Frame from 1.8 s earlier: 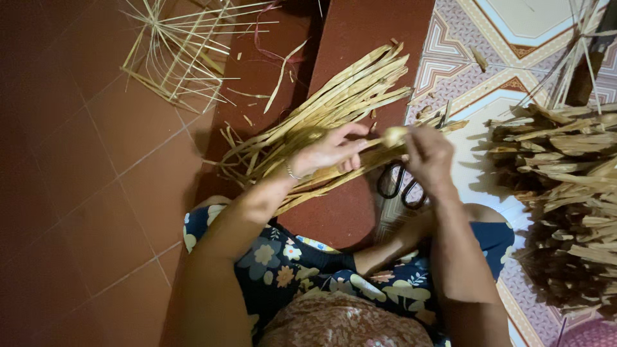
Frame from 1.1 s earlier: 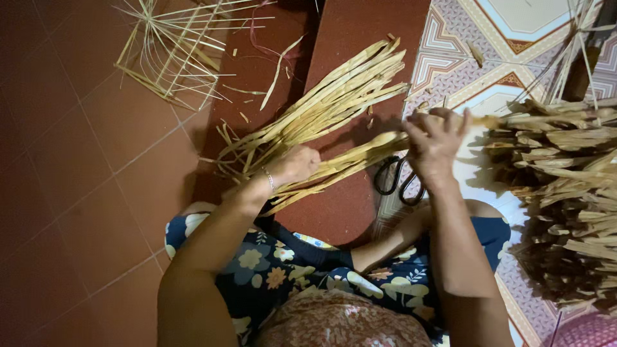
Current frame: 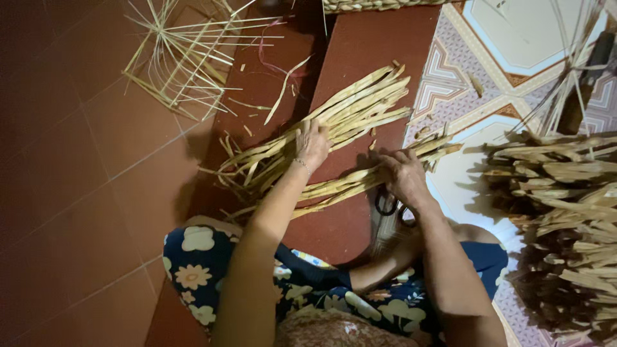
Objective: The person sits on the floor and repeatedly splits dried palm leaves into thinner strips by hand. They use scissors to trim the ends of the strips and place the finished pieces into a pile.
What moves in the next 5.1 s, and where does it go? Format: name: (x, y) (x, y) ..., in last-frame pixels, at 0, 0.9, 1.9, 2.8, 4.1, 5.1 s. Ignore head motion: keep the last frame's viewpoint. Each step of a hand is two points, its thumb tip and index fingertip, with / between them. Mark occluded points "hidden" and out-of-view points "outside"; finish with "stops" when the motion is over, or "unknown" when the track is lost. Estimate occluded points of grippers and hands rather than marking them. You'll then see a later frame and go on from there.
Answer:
dried palm leaf strip: (316, 130) (372, 174) (421, 198) (406, 224) (353, 177) (353, 197)
left hand: (331, 143)/(325, 132) (365, 185)/(365, 184) (458, 187)/(449, 201) (405, 235)/(401, 249) (337, 181)/(332, 184) (343, 210)/(340, 189)
right hand: (387, 174)/(379, 156) (418, 153)/(416, 160) (479, 151)/(465, 154) (495, 146)/(492, 149) (428, 172)/(439, 174) (459, 153)/(461, 150)

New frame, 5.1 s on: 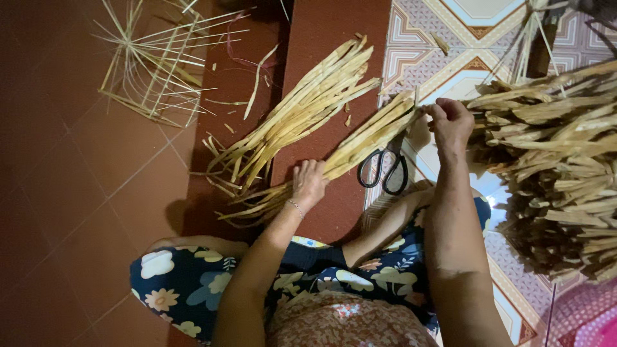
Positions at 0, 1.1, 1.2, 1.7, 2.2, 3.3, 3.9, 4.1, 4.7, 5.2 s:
dried palm leaf strip: hidden (350, 149) (350, 156) (356, 151) (383, 158) (330, 167) hidden hidden hidden hidden
dried palm leaf strip: hidden hidden hidden hidden hidden hidden (298, 122) (326, 140) (348, 151) (381, 150)
left hand: (331, 181)/(325, 161) (341, 160)/(339, 161) (339, 168)/(337, 166) (373, 136)/(378, 136) (393, 143)/(392, 154) (306, 178)/(300, 168) (308, 132)/(305, 129) (322, 143)/(321, 145) (355, 158)/(348, 139) (396, 138)/(395, 152)
right hand: (434, 105)/(436, 102) (372, 114)/(360, 117) (382, 107)/(375, 110) (380, 118)/(366, 117) (428, 97)/(418, 101) (410, 107)/(423, 97) (391, 104)/(392, 105) (381, 99)/(369, 108) (388, 107)/(384, 97) (413, 101)/(407, 105)

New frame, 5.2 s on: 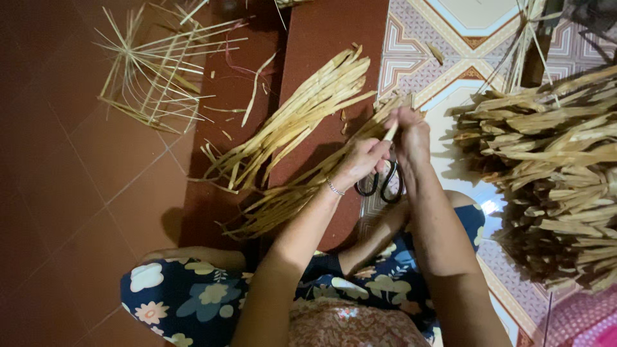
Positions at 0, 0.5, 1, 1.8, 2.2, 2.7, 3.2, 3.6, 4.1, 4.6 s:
dried palm leaf strip: (372, 157) (372, 188) (322, 179) hidden hidden hidden hidden hidden hidden hidden
dried palm leaf strip: hidden hidden hidden (302, 140) (325, 166) (334, 175) (329, 175) (322, 169) hidden hidden
dried palm leaf strip: hidden hidden hidden hidden hidden hidden hidden hidden (290, 124) (336, 155)
left hand: (387, 145)/(386, 159) (360, 198)/(356, 206) (289, 196)/(292, 191) (301, 147)/(304, 144) (320, 171)/(321, 168) (331, 185)/(331, 186) (318, 186)/(316, 182) (304, 164)/(304, 163) (298, 127)/(298, 125) (333, 162)/(334, 157)
right hand: (402, 108)/(396, 112) (464, 97)/(465, 99) (411, 107)/(413, 107) (351, 122)/(344, 143) (378, 107)/(367, 107) (393, 108)/(396, 116) (402, 111)/(410, 115) (387, 124)/(408, 127) (371, 117)/(379, 123) (375, 109)/(370, 114)

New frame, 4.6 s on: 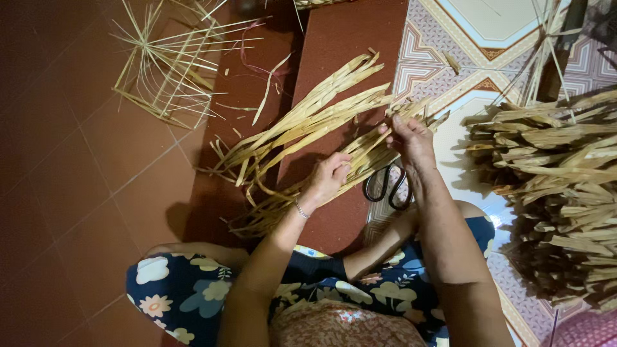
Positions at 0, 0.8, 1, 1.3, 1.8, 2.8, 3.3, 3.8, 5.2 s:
dried palm leaf strip: (353, 159) (365, 172) (352, 181) (338, 165) hidden hidden hidden hidden hidden
dried palm leaf strip: hidden hidden hidden hidden (313, 143) (311, 142) (312, 139) (317, 151) (341, 175)
left hand: (349, 166)/(350, 161) (370, 175)/(367, 179) (345, 186)/(341, 192) (320, 172)/(318, 174) (307, 150)/(306, 149) (296, 143)/(307, 129) (312, 145)/(315, 141) (315, 150)/(315, 151) (342, 176)/(346, 150)
right hand: (395, 116)/(390, 121) (434, 111)/(424, 115) (450, 109)/(438, 119) (422, 116)/(430, 127) (399, 126)/(404, 124) (354, 160)/(352, 153) (354, 152)/(356, 146) (359, 160)/(356, 165) (357, 158)/(356, 156)

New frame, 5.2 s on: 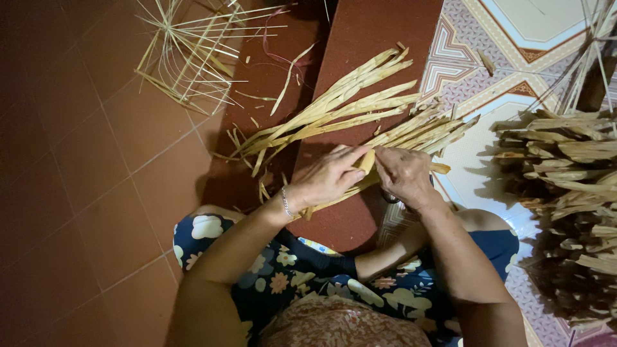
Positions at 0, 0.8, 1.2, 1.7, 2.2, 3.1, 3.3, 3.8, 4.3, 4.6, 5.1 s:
dried palm leaf strip: (359, 172) (356, 162) (326, 135) (329, 144) (325, 138) (331, 147) (340, 164) (356, 173) (350, 168) (349, 154) (334, 144)
left hand: (359, 173)/(365, 146) (365, 160)/(366, 157) (326, 138)/(332, 134) (356, 153)/(361, 133) (340, 138)/(344, 136) (342, 152)/(346, 145) (355, 160)/(353, 163) (366, 171)/(371, 149) (359, 166)/(357, 165) (357, 161)/(359, 150) (324, 153)/(325, 146)
right hand: (377, 156)/(377, 153) (371, 163)/(369, 156) (396, 155)/(397, 137) (384, 164)/(383, 136) (379, 164)/(378, 156) (378, 161)/(373, 166) (381, 158)/(380, 156) (377, 160)/(378, 154) (370, 168)/(373, 166) (385, 150)/(384, 151) (467, 125)/(472, 122)

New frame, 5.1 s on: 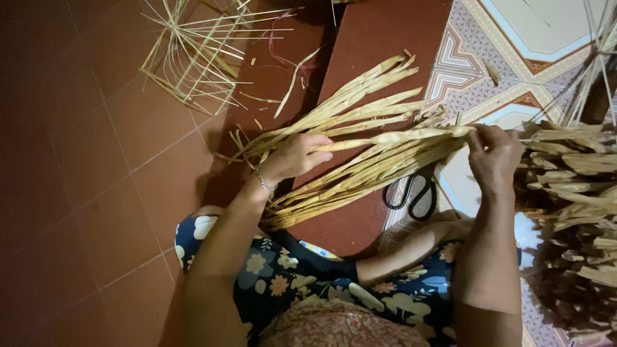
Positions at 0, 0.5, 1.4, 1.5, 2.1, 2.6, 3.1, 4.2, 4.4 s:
dried palm leaf strip: (337, 146) (338, 148) (339, 147) (341, 144) (356, 162) (359, 166) (349, 164) hidden hidden
dried palm leaf strip: hidden hidden hidden hidden hidden hidden hidden (347, 133) (367, 148)
left hand: (328, 154)/(329, 148) (342, 148)/(353, 134) (351, 152)/(350, 140) (348, 149)/(349, 140) (361, 167)/(363, 158) (362, 171)/(366, 159) (336, 170)/(335, 172) (345, 133)/(347, 137) (366, 146)/(367, 148)
right hand: (470, 130)/(475, 128) (383, 156)/(380, 147) (380, 162)/(382, 150) (380, 161)/(382, 155) (383, 160)/(384, 155) (379, 168)/(379, 165) (410, 141)/(407, 132) (390, 147)/(392, 136) (411, 132)/(404, 125)

